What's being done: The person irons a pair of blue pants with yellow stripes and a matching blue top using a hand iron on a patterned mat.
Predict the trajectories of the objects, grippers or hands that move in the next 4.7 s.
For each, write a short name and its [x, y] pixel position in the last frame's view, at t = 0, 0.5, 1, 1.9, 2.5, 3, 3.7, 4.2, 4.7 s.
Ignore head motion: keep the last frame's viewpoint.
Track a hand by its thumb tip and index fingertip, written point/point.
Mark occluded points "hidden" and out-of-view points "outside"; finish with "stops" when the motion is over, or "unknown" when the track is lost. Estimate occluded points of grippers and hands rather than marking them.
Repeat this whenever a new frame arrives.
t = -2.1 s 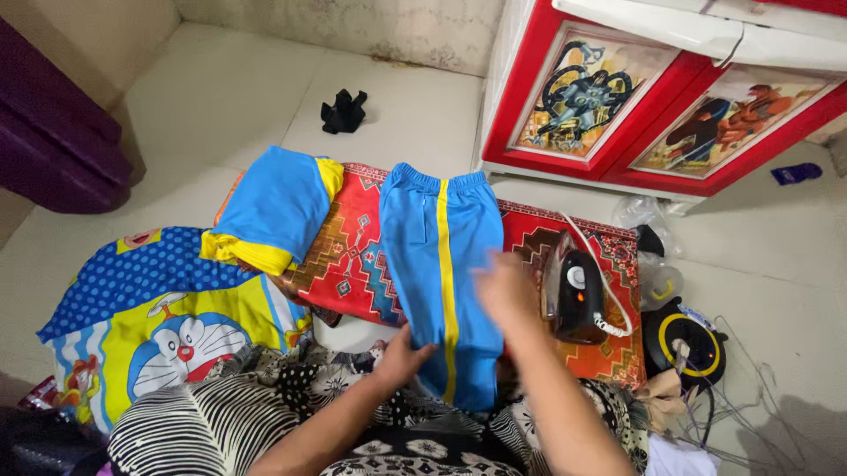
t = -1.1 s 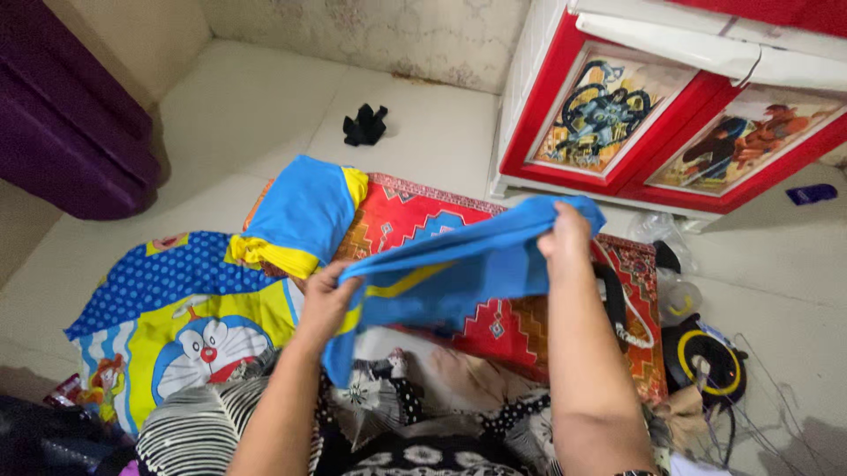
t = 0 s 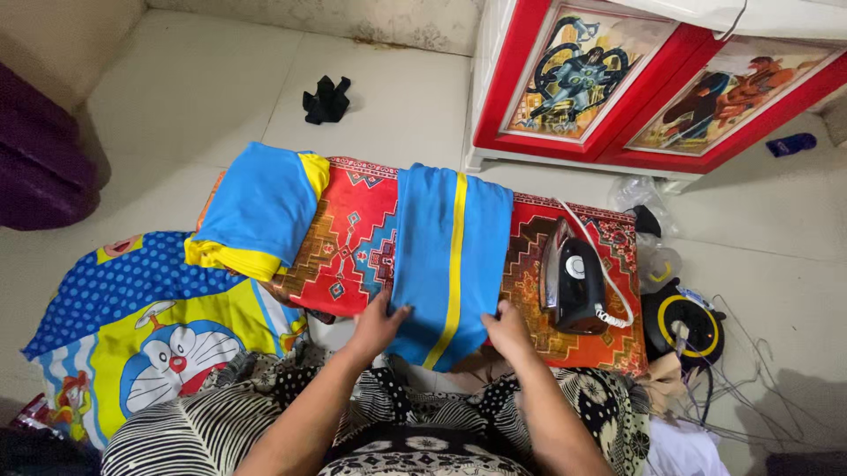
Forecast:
black and silver hand iron: [574, 280] [573, 288] [443, 245] [402, 215] [396, 270] [395, 279] [392, 285] [447, 263] [445, 248]
left hand: [409, 312]/[398, 304] [388, 291]/[366, 268] [398, 329]/[371, 259] [398, 331]/[371, 264] [385, 295]/[359, 261] [362, 280]/[352, 259] [365, 281]/[353, 260] [400, 316]/[358, 261] [397, 324]/[363, 261]
right hand: [480, 314]/[486, 310] [579, 269]/[598, 242] [463, 239]/[463, 211] [426, 222]/[424, 200] [422, 261]/[419, 232] [418, 270]/[413, 242] [414, 269]/[407, 241] [479, 265]/[483, 236] [473, 263]/[477, 233]

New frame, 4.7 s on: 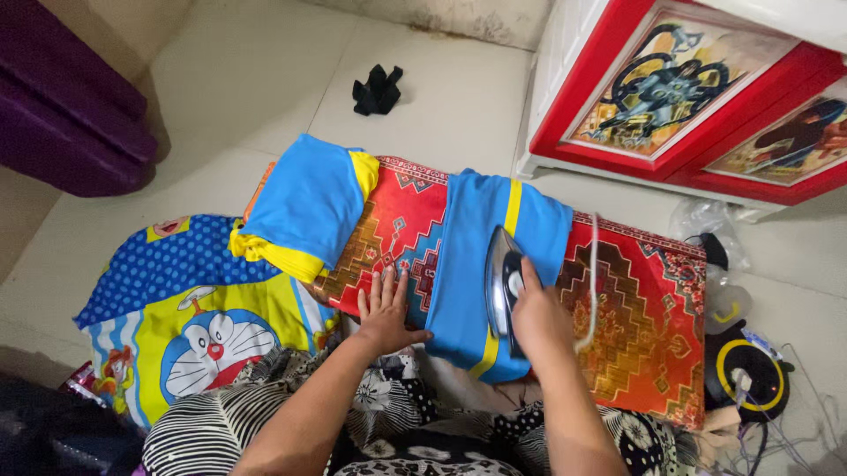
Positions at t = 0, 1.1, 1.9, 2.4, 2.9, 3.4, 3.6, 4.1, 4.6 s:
black and silver hand iron: [507, 288] [466, 208] [542, 256] [546, 286] [541, 313] [538, 274] [521, 304] [501, 261] [487, 223]
right hand: [520, 290]/[527, 258] [475, 199]/[477, 175] [553, 255]/[567, 225] [558, 282]/[580, 254] [555, 314]/[574, 282] [552, 271]/[566, 241] [537, 299]/[546, 266] [514, 253]/[519, 226] [496, 215]/[503, 189]

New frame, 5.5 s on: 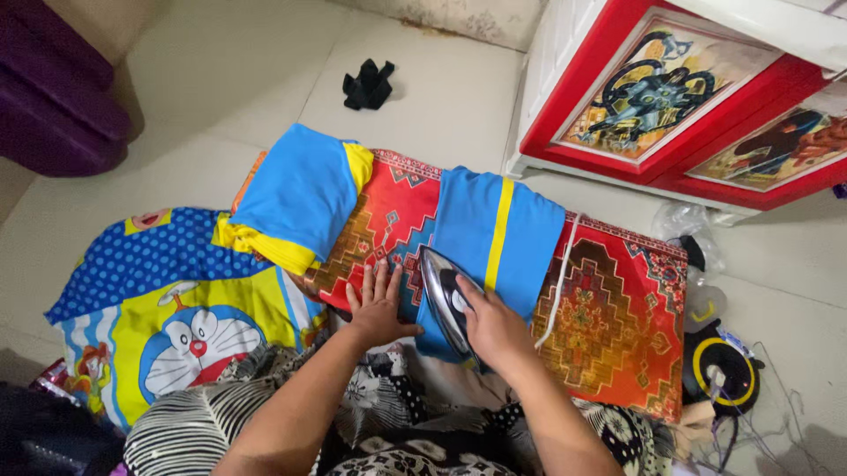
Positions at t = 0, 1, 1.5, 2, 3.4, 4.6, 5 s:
blue pants with yellow stripe: [492, 251] [492, 251] [492, 251] [492, 251] [497, 336] [511, 283] [511, 283]
black and silver hand iron: [450, 304] [543, 237] [542, 300] [528, 329] [631, 334] [615, 316] [504, 293]
left hand: [422, 334]/[396, 263] [422, 339]/[394, 265] [422, 341]/[395, 267] [422, 339]/[396, 264] [438, 408]/[453, 383] [427, 295]/[404, 272] [413, 307]/[378, 249]
right hand: [467, 303]/[459, 268] [551, 237]/[566, 209] [553, 299]/[572, 267] [541, 335]/[557, 298] [504, 422]/[494, 383] [630, 310]/[653, 288] [524, 287]/[527, 255]

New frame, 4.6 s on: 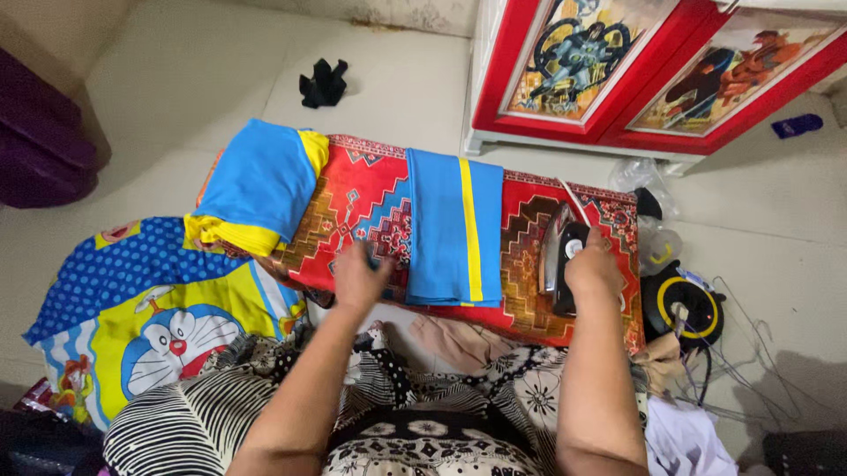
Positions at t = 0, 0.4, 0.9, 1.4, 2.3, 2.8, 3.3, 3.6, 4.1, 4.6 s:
black and silver hand iron: [565, 259] [457, 245] [428, 259] [416, 254] [407, 275] [443, 306] [435, 259] [420, 210] [417, 225] [411, 257]
left hand: [393, 265]/[370, 246] [382, 279]/[343, 228] [371, 284]/[343, 235] [361, 269]/[338, 233] [352, 259]/[337, 231] [359, 263]/[344, 235] stops
right hand: [578, 252]/[597, 230] [476, 240]/[476, 211] [444, 258]/[444, 228] [432, 254]/[432, 224] [423, 279]/[421, 247] [463, 300]/[461, 267] [449, 252]/[453, 222] [431, 205]/[436, 178] [429, 220]/[432, 191] [426, 257]/[427, 227]

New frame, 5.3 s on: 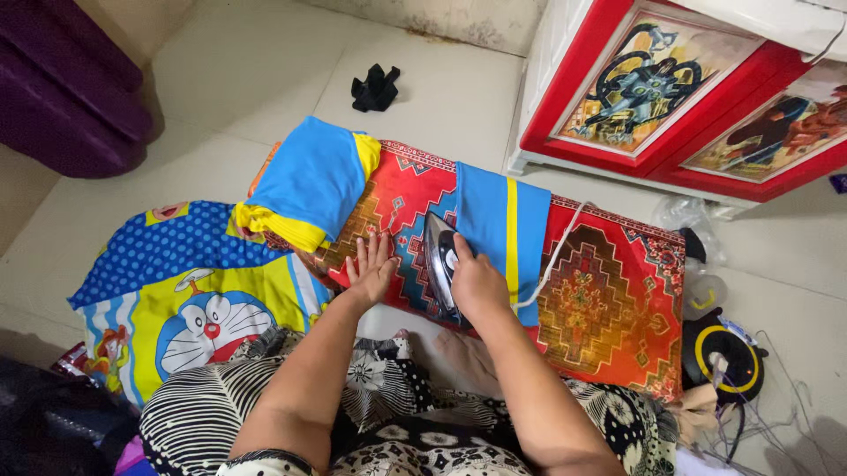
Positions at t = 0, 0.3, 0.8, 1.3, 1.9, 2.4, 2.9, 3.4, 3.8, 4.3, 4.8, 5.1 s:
black and silver hand iron: [445, 266] [470, 321] [475, 238] [468, 212] [464, 223] [456, 237] [514, 284] [529, 218] [533, 283] [535, 295] [540, 221] [538, 293]
left hand: [396, 261]/[383, 234] [397, 263]/[384, 235] [398, 267]/[386, 238] [402, 268]/[389, 236] [402, 266]/[389, 235] [403, 265]/[392, 236] [432, 270]/[392, 235] [445, 294]/[401, 236] stops
right hand: [456, 267]/[458, 238] [492, 319]/[490, 284] [490, 242]/[497, 212] [481, 213]/[487, 185] [478, 224]/[484, 195] [469, 235]/[472, 205] [532, 289]/[540, 256] [538, 213]/[553, 187] [546, 285]/[559, 253] [547, 301]/[560, 268] [549, 218]/[562, 190] [550, 301]/[562, 268]

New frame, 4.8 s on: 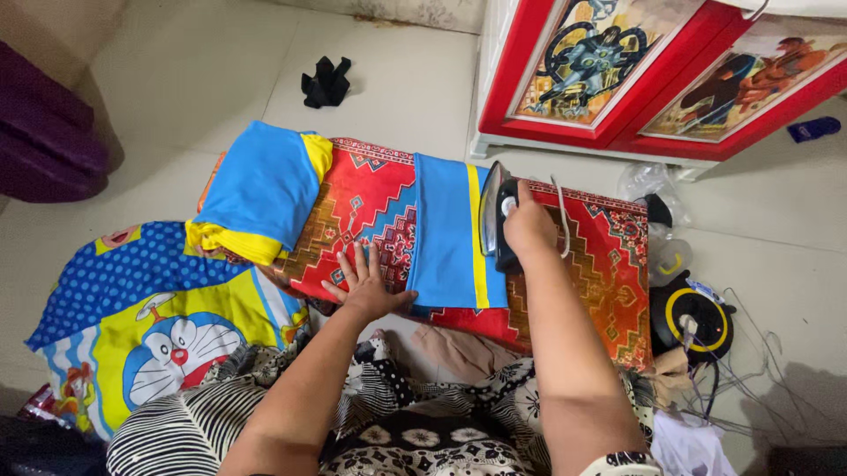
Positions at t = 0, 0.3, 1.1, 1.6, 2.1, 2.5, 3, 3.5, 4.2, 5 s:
blue pants with yellow stripe: [458, 235] [458, 235] [464, 244] [468, 243] [469, 289] [485, 334] [467, 293] [471, 253] stops
black and silver hand iron: [500, 216] [504, 290] [589, 272] [608, 294] [608, 294] [608, 294] [608, 294] [572, 280] [452, 298] [418, 262]
left hand: [418, 299]/[370, 243] [419, 300]/[371, 244] [426, 273]/[399, 253] [433, 275]/[428, 279] [428, 354]/[433, 351] [429, 422]/[438, 409] [418, 387]/[423, 374] [345, 279]/[329, 259] [336, 287]/[316, 275] [329, 272]/[320, 268]
right hand: [512, 210]/[523, 179] [519, 294]/[529, 259] [549, 269]/[571, 242] [492, 285]/[500, 278] [506, 356]/[497, 340] [518, 459]/[495, 419] [568, 316]/[581, 298] [591, 270]/[599, 239] [478, 305]/[474, 272] [443, 267]/[435, 236]

